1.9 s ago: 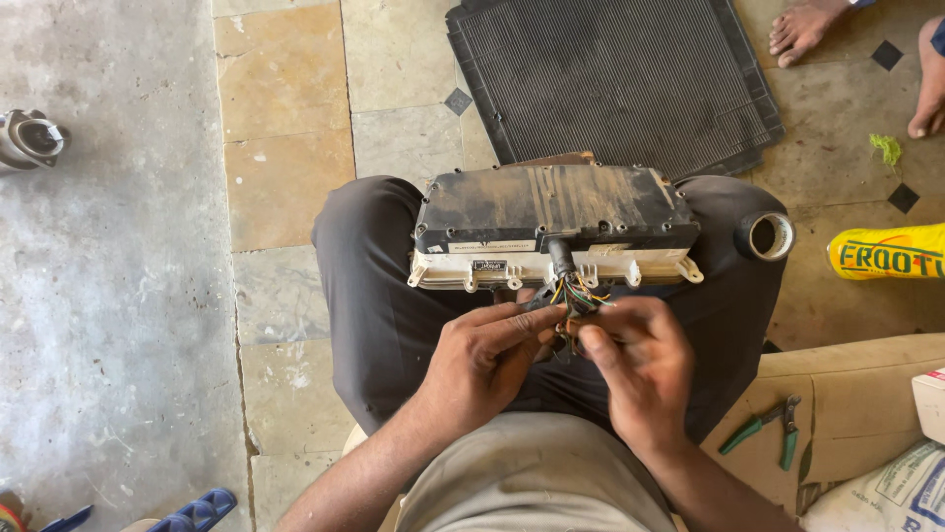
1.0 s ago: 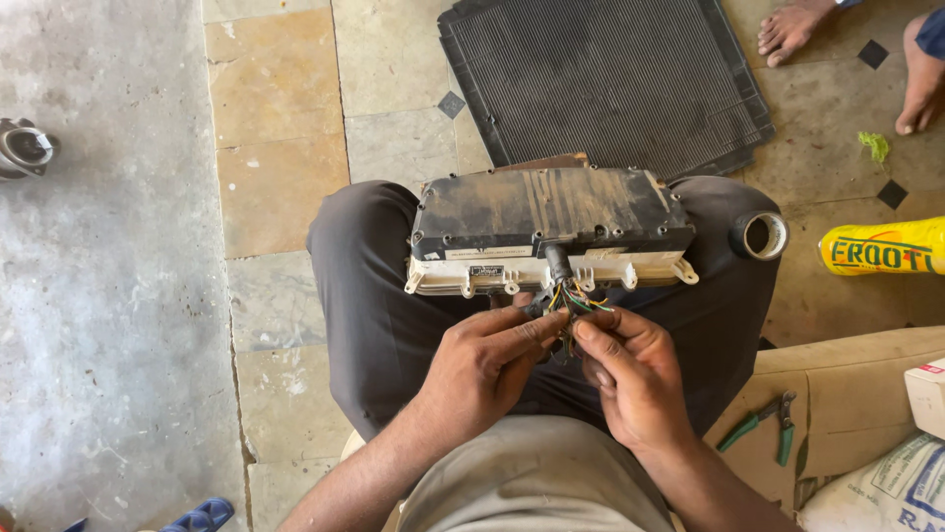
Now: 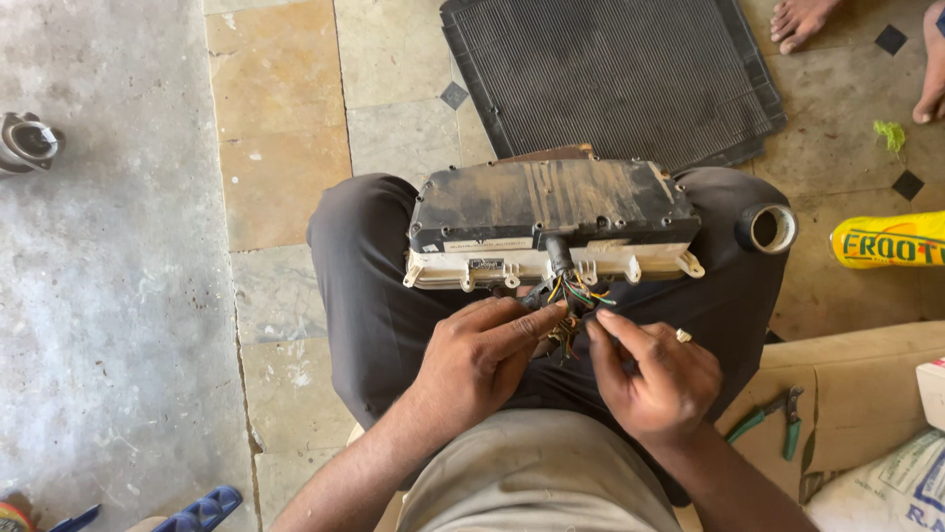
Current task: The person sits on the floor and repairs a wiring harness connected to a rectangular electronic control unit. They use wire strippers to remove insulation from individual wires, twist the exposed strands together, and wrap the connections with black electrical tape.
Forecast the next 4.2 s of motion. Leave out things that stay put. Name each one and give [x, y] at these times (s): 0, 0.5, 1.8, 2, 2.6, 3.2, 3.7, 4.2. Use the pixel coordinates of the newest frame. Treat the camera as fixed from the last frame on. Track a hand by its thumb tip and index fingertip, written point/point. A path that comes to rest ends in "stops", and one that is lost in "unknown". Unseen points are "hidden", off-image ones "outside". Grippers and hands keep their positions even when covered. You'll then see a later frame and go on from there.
left hand: [532, 341]/[561, 301] [537, 341]/[562, 303] [542, 349]/[560, 306] [542, 349]/[557, 307] [522, 354]/[565, 304] [528, 347]/[572, 302] [521, 346]/[565, 302] [514, 355]/[557, 305]
right hand: [595, 325]/[608, 311] [580, 330]/[573, 328] [578, 331]/[588, 318] [589, 329]/[576, 337] [577, 330]/[584, 316] [577, 324]/[583, 318] [590, 329]/[610, 310] [696, 309]/[741, 296]

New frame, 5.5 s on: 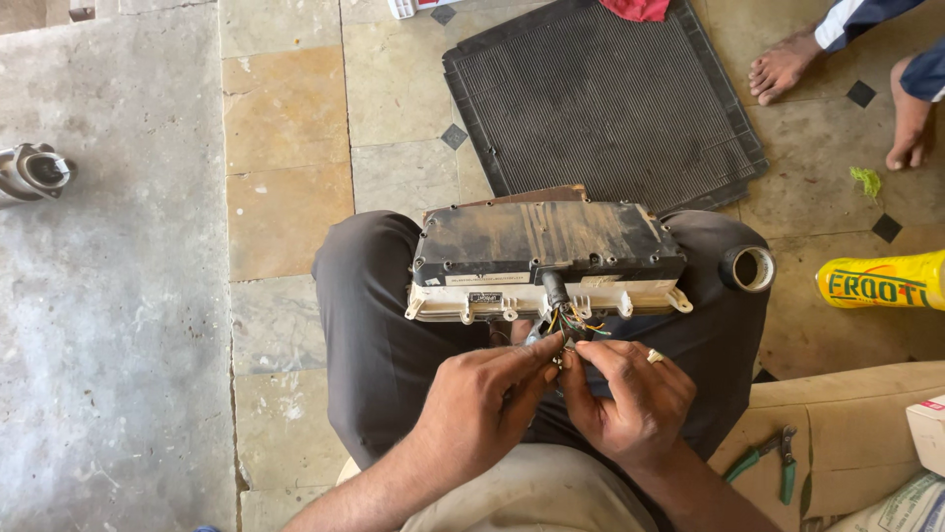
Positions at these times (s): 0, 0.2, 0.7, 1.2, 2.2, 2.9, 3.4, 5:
left hand: [546, 378]/[558, 334] [550, 385]/[564, 330] [537, 378]/[565, 325] [517, 374]/[549, 330] [521, 354]/[546, 332] [515, 345]/[540, 329] [523, 355]/[543, 332] [526, 355]/[531, 342]
right hand: [572, 349]/[584, 340] [573, 346]/[591, 339] [573, 349]/[577, 342] [594, 304]/[597, 299] [590, 305]/[590, 299] [600, 328]/[620, 306] [600, 373]/[603, 358] [884, 283]/[909, 264]

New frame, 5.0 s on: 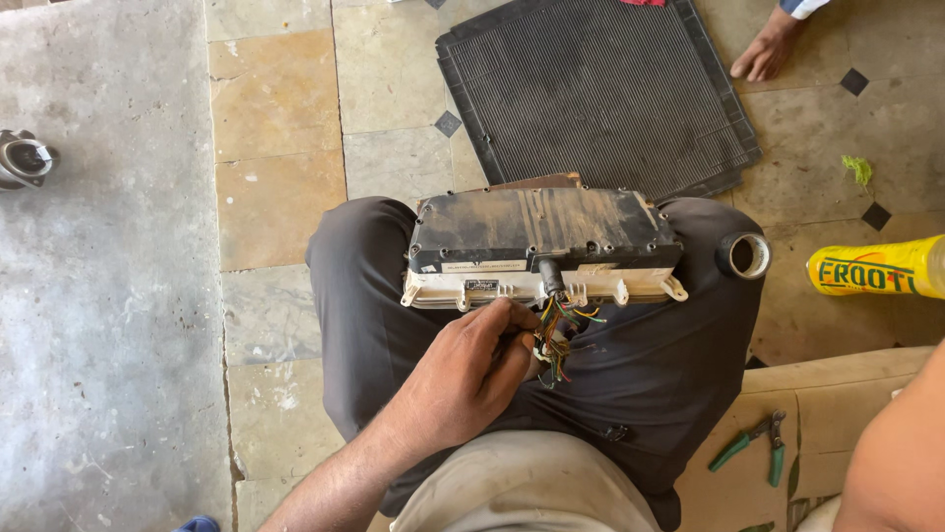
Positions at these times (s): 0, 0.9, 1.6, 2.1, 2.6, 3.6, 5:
blue-handled pliers: hidden hidden [926, 438] [658, 412] [637, 374] [709, 401] [597, 409]
left hand: [524, 345]/[530, 333] [527, 345]/[532, 337] [543, 340]/[542, 347] [546, 339]/[553, 348] [546, 339]/[560, 346] [574, 360]/[549, 340] [526, 347]/[518, 341]
right hand: [877, 273]/[903, 254] [798, 386]/[823, 371] [755, 429]/[780, 410] [687, 431]/[689, 394] [669, 397]/[674, 360] [718, 452]/[698, 417] [615, 446]/[619, 432]

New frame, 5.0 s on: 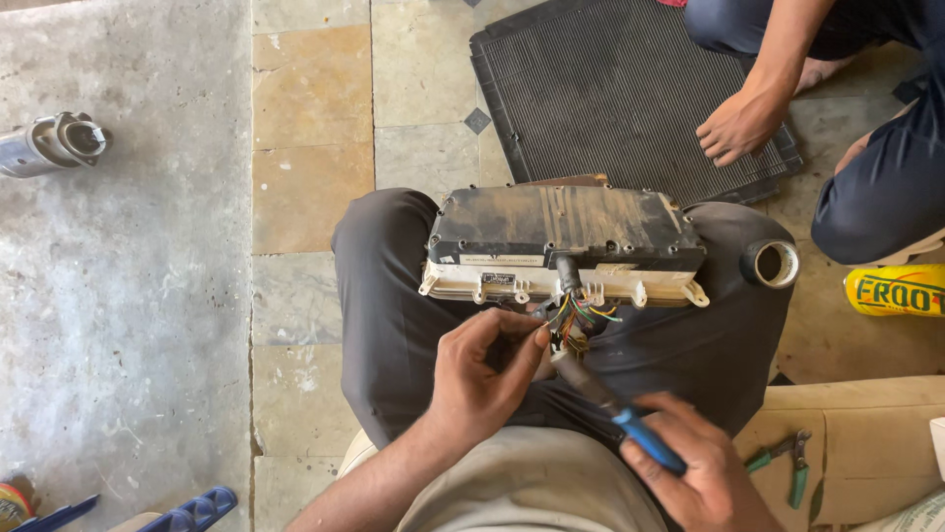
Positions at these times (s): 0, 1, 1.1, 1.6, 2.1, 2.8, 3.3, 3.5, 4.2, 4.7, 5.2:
blue-handled pliers: [614, 406] [604, 385] [604, 386] [831, 396] [840, 465] [873, 495] stops
roll of black electrical tape: [771, 263] [771, 263] [771, 263] [771, 263] [771, 263] [694, 299] [609, 305] [622, 274] [619, 274] [602, 252] [617, 236]
strip of black tape: hidden hidden hidden hidden hidden hidden hidden hidden hidden [564, 235] [553, 215]
left hand: [545, 337]/[537, 331] [547, 348]/[533, 357] [547, 347]/[536, 354] [556, 346]/[546, 330] [539, 345]/[531, 340] [588, 376]/[552, 310] [599, 293]/[585, 274] [583, 299]/[581, 270] [577, 293]/[588, 247] [543, 226]/[541, 220] [504, 194]/[504, 190]
right hand: [632, 446]/[636, 433] [613, 431]/[614, 417] [610, 429]/[612, 416] [826, 449]/[819, 423] [811, 470]/[847, 492] [673, 334]/[690, 311] [616, 347]/[607, 317] [621, 317]/[616, 285] [619, 307]/[619, 284] [580, 272]/[600, 273] [601, 244]/[595, 210]

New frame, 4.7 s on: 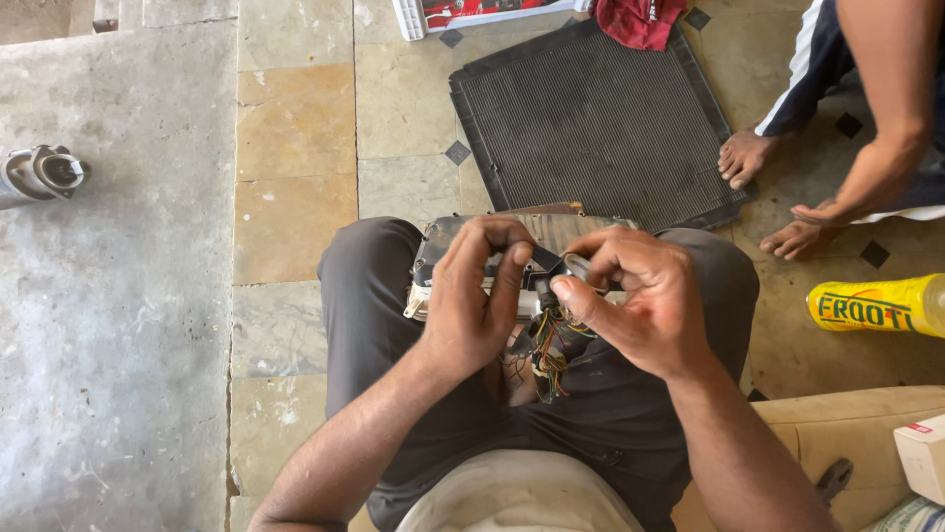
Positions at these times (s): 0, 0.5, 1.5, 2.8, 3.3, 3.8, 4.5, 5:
multicolored wiring harness: [548, 349] [548, 349] [548, 349] [548, 349] [548, 349] [568, 349] [549, 349] [550, 343]
roll of black electrical tape: [580, 275] [594, 259] [596, 219] hidden [725, 277] [732, 292] stops
strip of black tape: [545, 259] [534, 240] [557, 225] hidden hidden hidden [621, 381] [560, 378]
left hand: [526, 250]/[524, 245] [489, 220]/[488, 216] [552, 193]/[569, 191] [550, 24]/[536, 23] [504, 247]/[504, 251] [554, 357]/[545, 326] [517, 397]/[520, 381] [532, 394]/[538, 369]
right hand: [560, 294]/[580, 295] [580, 268]/[573, 236] [573, 234]/[572, 113] [678, 91]/[656, 107] [682, 258]/[706, 237] [541, 394]/[584, 378] [616, 389]/[617, 379] [564, 383]/[566, 375]

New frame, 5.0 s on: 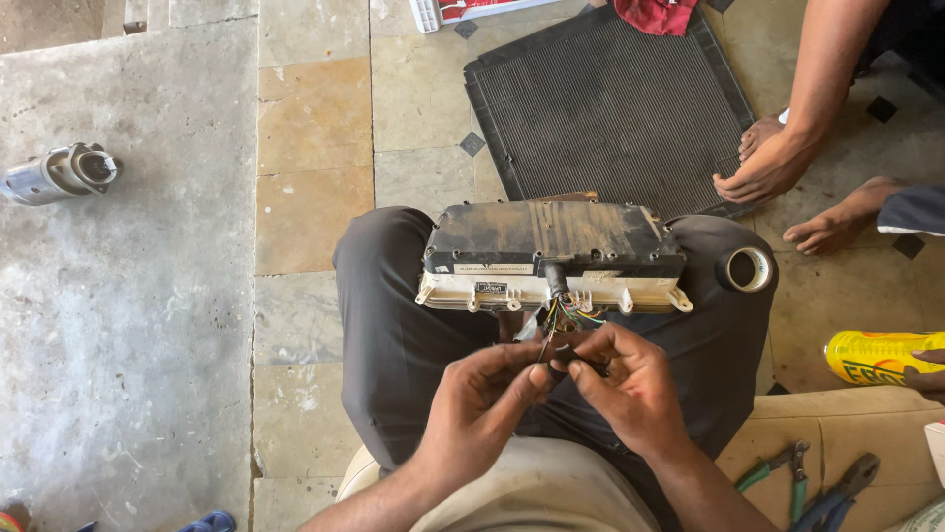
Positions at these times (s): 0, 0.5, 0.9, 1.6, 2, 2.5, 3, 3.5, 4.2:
strip of black tape: [570, 362] [541, 349] [537, 347] [535, 340] [535, 352] [526, 341] [528, 339] [540, 340] [543, 351]
left hand: [541, 376]/[547, 352] [532, 356]/[523, 345] [534, 360]/[526, 324] [529, 344]/[523, 335] [524, 348]/[528, 335] [521, 344]/[524, 328] [525, 329]/[528, 338] [530, 336]/[533, 334] [533, 358]/[518, 339]
right hand: [575, 367]/[577, 359] [560, 351]/[567, 315] [556, 350]/[570, 313] [550, 353]/[579, 322] [551, 369]/[592, 354] [606, 341]/[614, 326] [560, 377]/[543, 352] [545, 356]/[534, 326] [551, 355]/[556, 339]

